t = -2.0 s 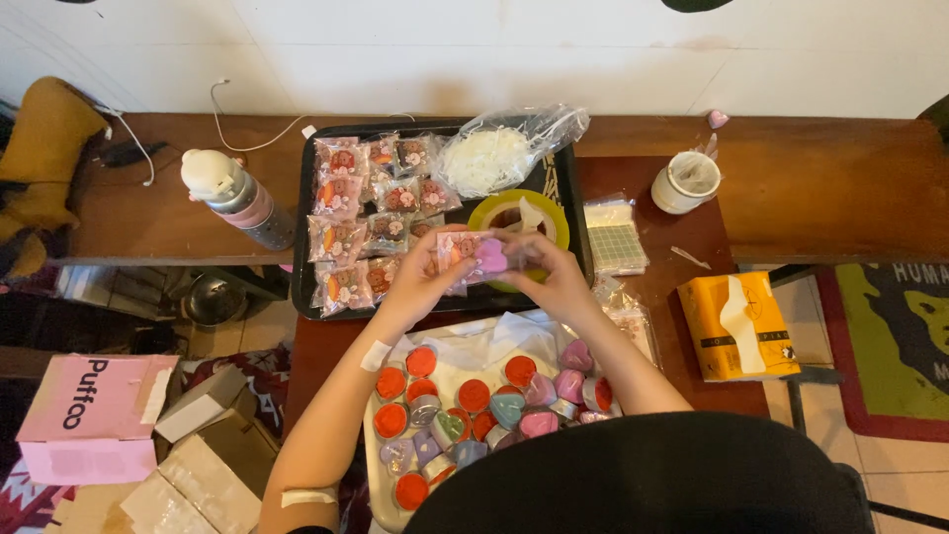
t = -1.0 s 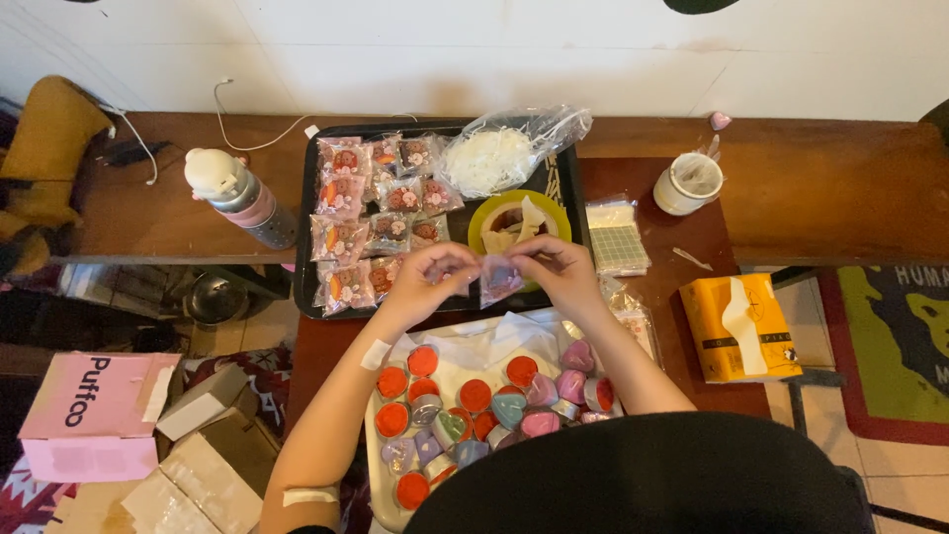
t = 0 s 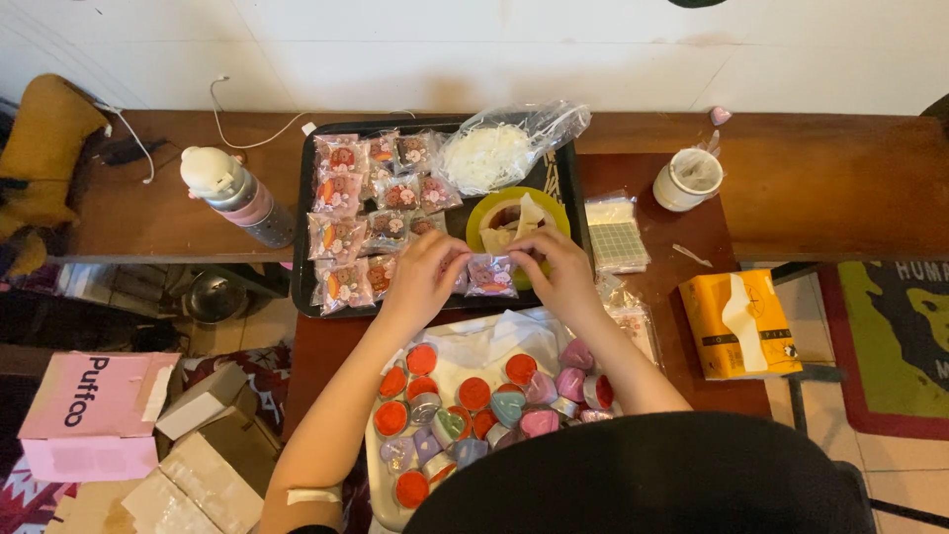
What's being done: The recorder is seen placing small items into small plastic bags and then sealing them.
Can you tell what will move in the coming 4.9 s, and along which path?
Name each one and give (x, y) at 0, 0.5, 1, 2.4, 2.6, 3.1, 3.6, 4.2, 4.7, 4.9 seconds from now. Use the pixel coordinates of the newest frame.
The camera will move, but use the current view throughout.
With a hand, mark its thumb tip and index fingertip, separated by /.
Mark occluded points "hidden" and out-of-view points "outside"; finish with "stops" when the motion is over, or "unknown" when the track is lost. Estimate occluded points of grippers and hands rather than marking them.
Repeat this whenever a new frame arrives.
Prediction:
purple heart-shaped candle: (489, 273) (480, 276) (451, 256) hidden hidden hidden hidden hidden hidden hidden
pink printed plastic bag: (489, 274) (480, 276) (451, 256) (423, 201) (427, 209) stops
crumpled off-white tissue: (517, 221) (517, 221) (517, 221) (494, 251) (497, 257) (509, 256) (513, 251) (557, 199) (513, 231) (498, 246)
round red tealight candle: (473, 393) (473, 393) (473, 393) (473, 393) (473, 393) (473, 393) (473, 393) (481, 369) (496, 289) (482, 252)
left hand: (467, 258)/(463, 252) (465, 257)/(461, 250) (435, 243)/(438, 238) (426, 232)/(422, 220) (440, 243)/(439, 236) (478, 386)/(477, 353) (447, 312)/(453, 287) (479, 383)/(483, 344) (489, 315)/(497, 277) (479, 262)/(478, 229)
right hand: (515, 256)/(514, 248) (507, 269)/(505, 252) (517, 257)/(515, 245) (500, 263)/(503, 245) (502, 265)/(502, 249) (513, 249)/(512, 236) (515, 251)/(512, 237) (578, 209)/(584, 197) (532, 235)/(536, 222) (521, 251)/(505, 251)

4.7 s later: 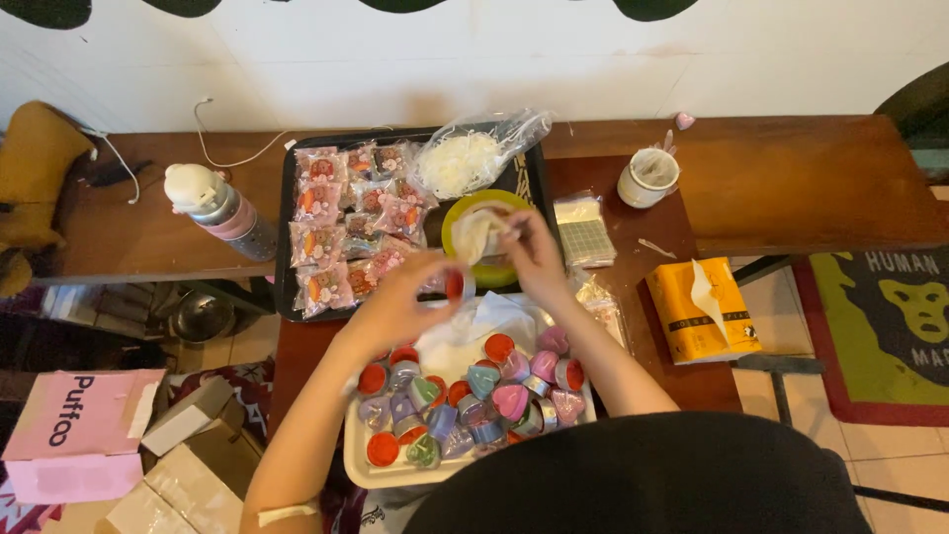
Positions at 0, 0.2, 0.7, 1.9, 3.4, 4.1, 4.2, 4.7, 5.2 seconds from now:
crumpled off-white tissue: (479, 233) (465, 248) (458, 273) (489, 230) stops
round red tealight candle: (457, 283) (446, 251) (439, 273) (431, 248) (441, 243) (462, 252) (506, 272) (550, 254) (580, 243)
left hand: (461, 315)/(468, 279) (451, 265)/(450, 235) (450, 281)/(456, 273) (445, 272)/(435, 232) (452, 269)/(442, 230) (471, 272)/(467, 228) (515, 291)/(519, 255) (573, 265)/(559, 239) (572, 262)/(559, 241)
right hand: (502, 240)/(506, 227) (492, 254)/(476, 255) (470, 292)/(458, 257) (536, 228)/(515, 214) (575, 235)/(591, 231) (613, 205)/(627, 199) (608, 201)/(622, 196) (595, 197)/(603, 200) (672, 183)/(674, 183)

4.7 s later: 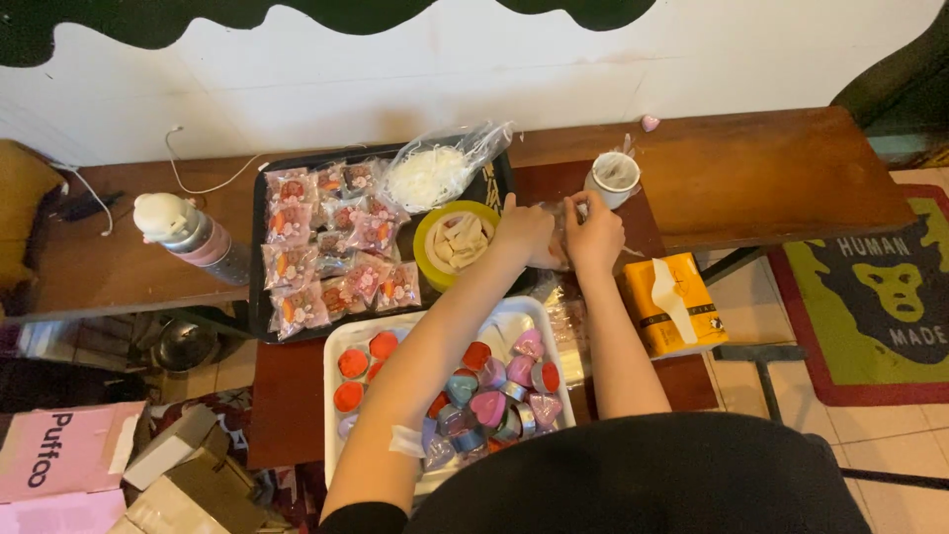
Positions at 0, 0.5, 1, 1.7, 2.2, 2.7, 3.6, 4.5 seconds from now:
round red tealight candle: (523, 260) (552, 244) (461, 258) (450, 275) (451, 277) (453, 277) (449, 297) (468, 249)
green grid-patterned plastic bag: (560, 230) (572, 233) (473, 238) (445, 259) (446, 259) (444, 257) (424, 275) (420, 258)
left hand: (552, 266)/(537, 242) (551, 264)/(537, 244) (456, 258)/(463, 220) (455, 294)/(445, 247) (458, 303)/(441, 245) (447, 284)/(420, 227) (424, 264)/(436, 263) (428, 273)/(421, 269)
right hand: (566, 199)/(575, 201) (635, 181)/(638, 181) (465, 272)/(475, 239) (454, 296)/(450, 253) (459, 299)/(449, 251) (457, 295)/(442, 258) (445, 317)/(437, 276) (474, 270)/(483, 232)

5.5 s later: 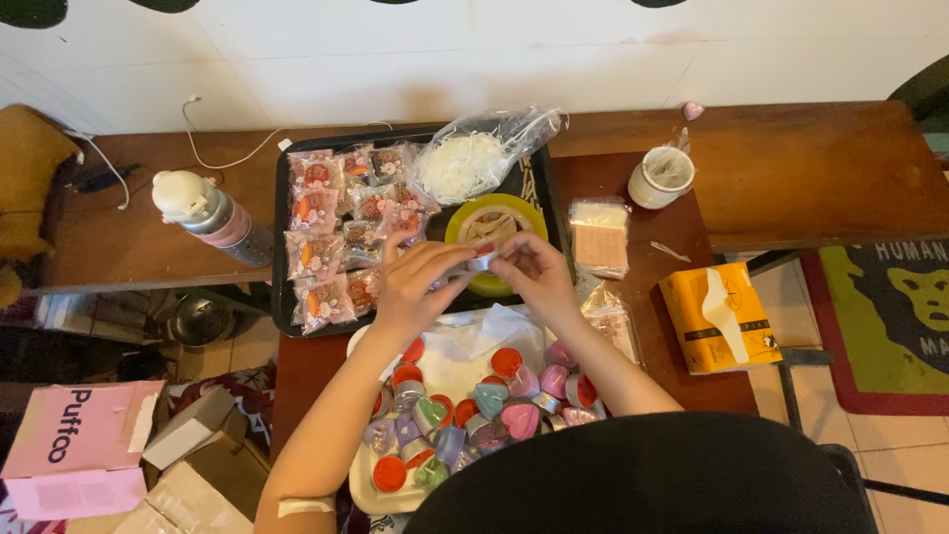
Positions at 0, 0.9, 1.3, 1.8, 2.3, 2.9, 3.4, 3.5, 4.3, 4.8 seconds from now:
crumpled off-white tissue: (489, 228) (489, 228) (489, 228) (489, 228) (489, 228) (489, 228) (489, 228) (489, 228) (495, 234) (479, 252)
round red tealight candle: (480, 258) (474, 278) (480, 271) (484, 279) (486, 276) hidden hidden hidden hidden hidden
green grid-patterned plastic bag: (469, 266) (474, 276) (480, 267) (484, 276) (486, 273) (310, 219) (341, 215) (351, 204) stops
round red tealight candle: (506, 360) (506, 360) (506, 360) (506, 360) (506, 360) (506, 360) (506, 360) (506, 360) (506, 360) (439, 271)
left hand: (473, 275)/(470, 254) (463, 261)/(462, 252) (463, 260)/(463, 244) (459, 261)/(462, 252) (462, 264)/(465, 241) (327, 198)/(316, 186) (359, 208)/(355, 200) (376, 214)/(378, 210) (491, 370)/(514, 338) (472, 283)/(464, 233)
right hand: (495, 267)/(505, 253) (495, 271)/(502, 250) (505, 253)/(509, 246) (510, 258)/(504, 255) (502, 260)/(502, 248) (508, 254)/(510, 232) (510, 249)/(510, 232) (503, 261)/(502, 244) (498, 268)/(492, 261) (520, 236)/(501, 227)

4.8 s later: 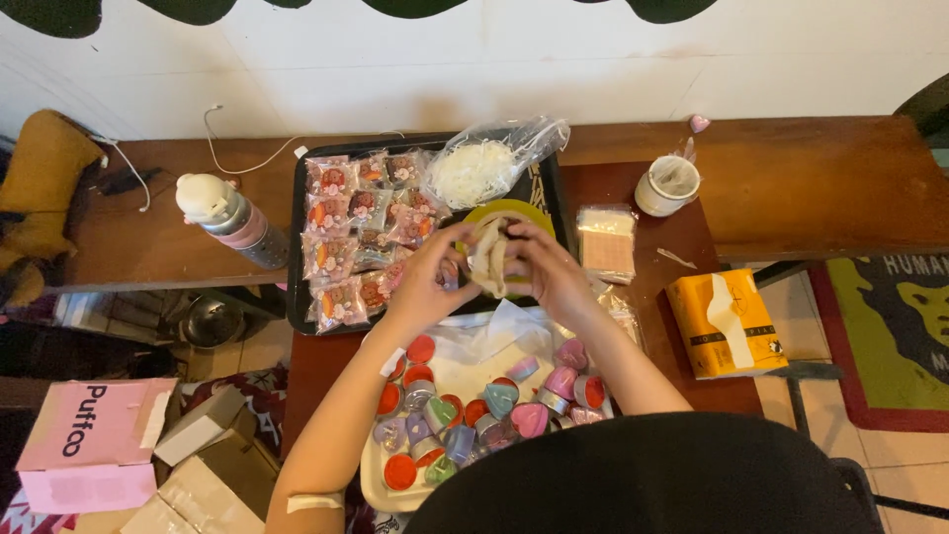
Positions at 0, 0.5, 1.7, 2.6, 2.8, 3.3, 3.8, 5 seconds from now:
crumpled off-white tissue: (489, 255) (489, 253) (513, 254) (499, 241) (496, 248) (502, 261) (495, 251) (495, 232)
round red tealight candle: (451, 273) (480, 271) hidden (472, 266) (476, 277) (486, 276) (495, 275) (478, 247)
left hand: (482, 285)/(476, 236) (480, 289)/(478, 255) (492, 296)/(490, 269) (485, 288)/(481, 248) (486, 294)/(483, 254) (495, 311)/(510, 272) (496, 295)/(496, 258) (481, 267)/(467, 233)
right hand: (530, 240)/(511, 231) (490, 293)/(487, 252) (518, 271)/(506, 252) (508, 269)/(491, 254) (493, 295)/(489, 251) (499, 298)/(495, 280) (495, 291)/(487, 261) (593, 267)/(593, 249)

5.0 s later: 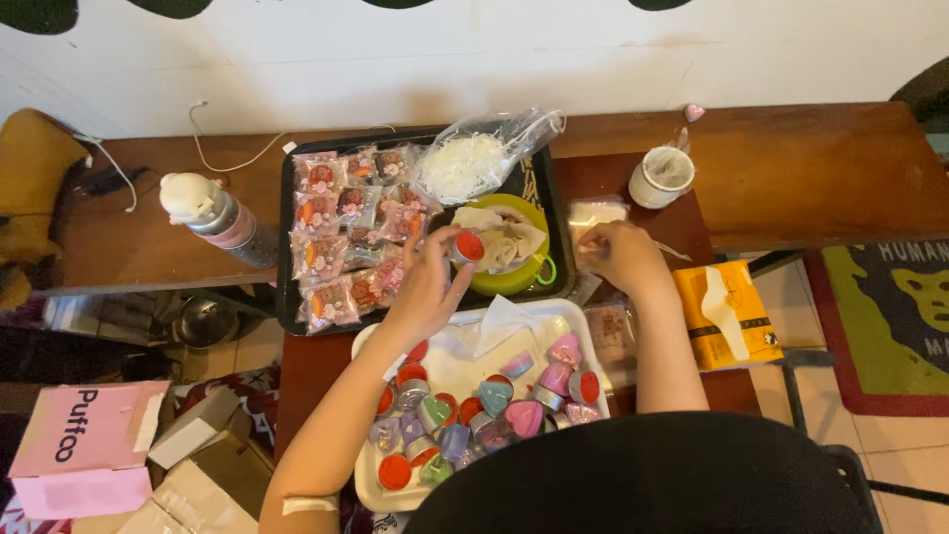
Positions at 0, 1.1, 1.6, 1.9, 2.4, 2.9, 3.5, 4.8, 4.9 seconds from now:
round red tealight candle: (467, 246) hidden (567, 229) (474, 251) (478, 244) (496, 262) (511, 242) (503, 261) (502, 261)
pink grid-patterned plastic bag: (595, 233) (627, 210) (604, 200) (530, 238) (501, 229) (495, 246) (478, 274) (485, 300) (486, 300)
left hand: (471, 266)/(456, 232) (587, 258)/(589, 223) (565, 242)/(553, 205) (447, 247)/(487, 231) (474, 261)/(468, 232) (492, 285)/(483, 248) (465, 263)/(415, 208) (485, 285)/(486, 262) (486, 286)/(488, 262)
right hand: (585, 263)/(584, 245) (630, 185)/(634, 178) (630, 197)/(638, 190) (546, 219)/(556, 216) (525, 242)/(517, 232) (495, 287)/(498, 249) (511, 266)/(516, 230) (517, 278)/(505, 243) (516, 280)/(504, 243)

